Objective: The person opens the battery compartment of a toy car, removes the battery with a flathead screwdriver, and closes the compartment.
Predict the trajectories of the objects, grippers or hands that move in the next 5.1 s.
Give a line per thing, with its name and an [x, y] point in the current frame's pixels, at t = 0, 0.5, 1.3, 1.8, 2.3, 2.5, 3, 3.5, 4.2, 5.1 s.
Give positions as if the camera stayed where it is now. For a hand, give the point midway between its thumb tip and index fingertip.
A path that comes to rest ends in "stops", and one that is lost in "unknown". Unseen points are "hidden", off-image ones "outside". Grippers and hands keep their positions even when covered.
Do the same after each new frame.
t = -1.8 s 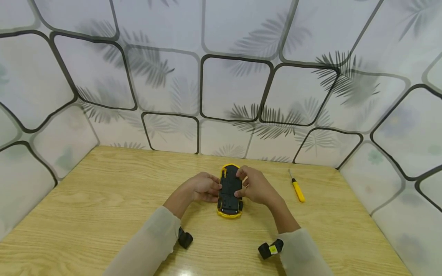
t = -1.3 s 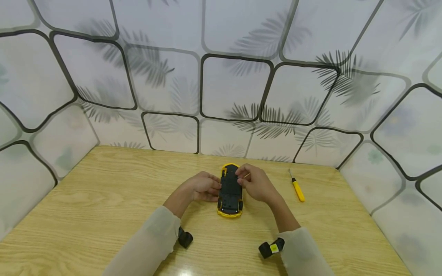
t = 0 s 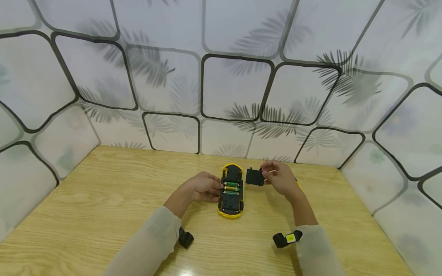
right hand: [262, 170] [263, 172] [259, 167] [260, 170] [265, 167] [269, 165] [285, 168] [296, 179] [295, 185] [295, 184]

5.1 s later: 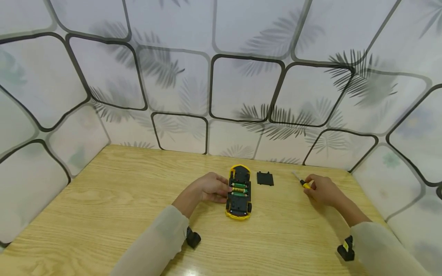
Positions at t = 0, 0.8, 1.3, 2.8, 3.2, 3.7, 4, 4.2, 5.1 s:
yellow-handled screwdriver: [307, 186] [309, 183] [308, 181] [278, 174] [277, 173] [277, 173] [277, 173] [275, 174] [269, 178]
right hand: [304, 187] [306, 181] [304, 179] [275, 177] [273, 174] [273, 173] [273, 174] [271, 175] [263, 180]

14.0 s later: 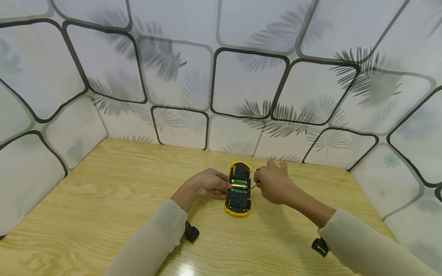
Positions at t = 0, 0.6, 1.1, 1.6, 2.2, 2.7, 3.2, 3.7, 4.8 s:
yellow-handled screwdriver: [263, 179] [268, 186] [270, 189] [264, 189] [271, 187] [279, 177] [282, 171] [284, 179] [283, 187]
right hand: [256, 184] [260, 188] [261, 191] [256, 191] [263, 187] [271, 175] [277, 169] [278, 172] [279, 181]

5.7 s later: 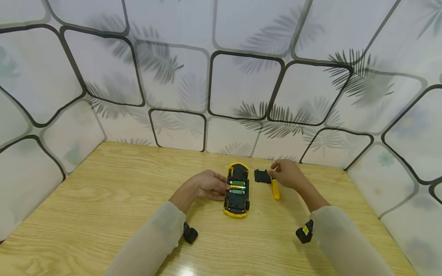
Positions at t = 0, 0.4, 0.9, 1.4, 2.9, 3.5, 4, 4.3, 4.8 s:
green battery: [237, 182] [237, 182] [237, 182] [237, 182] [237, 182] [237, 182] [237, 182] [240, 179] [252, 177]
right hand: [269, 170] [259, 171] [248, 176] [243, 180] [238, 183] [237, 184] [239, 182] [240, 179] [251, 177]

